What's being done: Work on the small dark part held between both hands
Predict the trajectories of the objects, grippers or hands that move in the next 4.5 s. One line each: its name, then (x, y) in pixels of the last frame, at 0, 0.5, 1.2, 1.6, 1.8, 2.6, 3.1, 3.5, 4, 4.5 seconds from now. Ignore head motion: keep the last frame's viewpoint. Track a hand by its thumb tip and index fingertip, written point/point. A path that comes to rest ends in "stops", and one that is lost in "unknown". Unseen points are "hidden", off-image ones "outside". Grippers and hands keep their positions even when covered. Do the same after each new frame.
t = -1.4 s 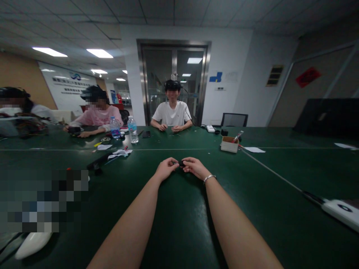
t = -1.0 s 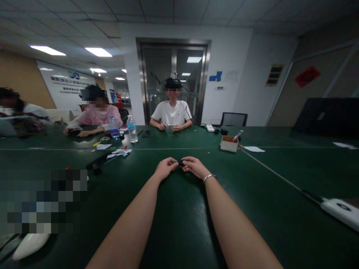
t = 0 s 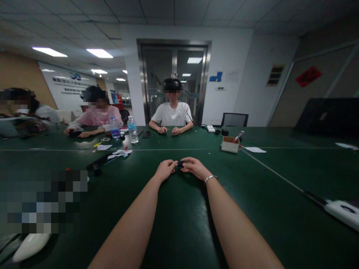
left hand: (178, 161)/(176, 168) (178, 161)/(176, 168) (175, 159)/(176, 169) (177, 160)/(176, 166) (178, 164)/(178, 162) (176, 160)/(176, 160) (177, 161)/(178, 162) stops

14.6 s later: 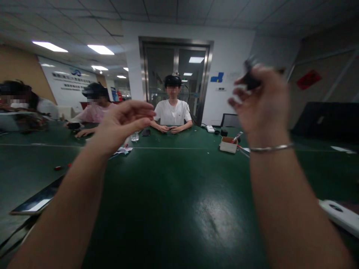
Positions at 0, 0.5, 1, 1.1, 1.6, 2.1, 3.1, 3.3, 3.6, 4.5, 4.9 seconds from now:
small black part with metal tip: (251, 75) (177, 156) (176, 160) stops
left hand: (154, 125)/(156, 115) (178, 151)/(178, 152) (175, 160)/(175, 157) stops
right hand: (235, 92)/(223, 91) (176, 157)/(176, 157) (174, 161)/(174, 158) (176, 161)/(175, 157) (178, 156)/(179, 158) stops

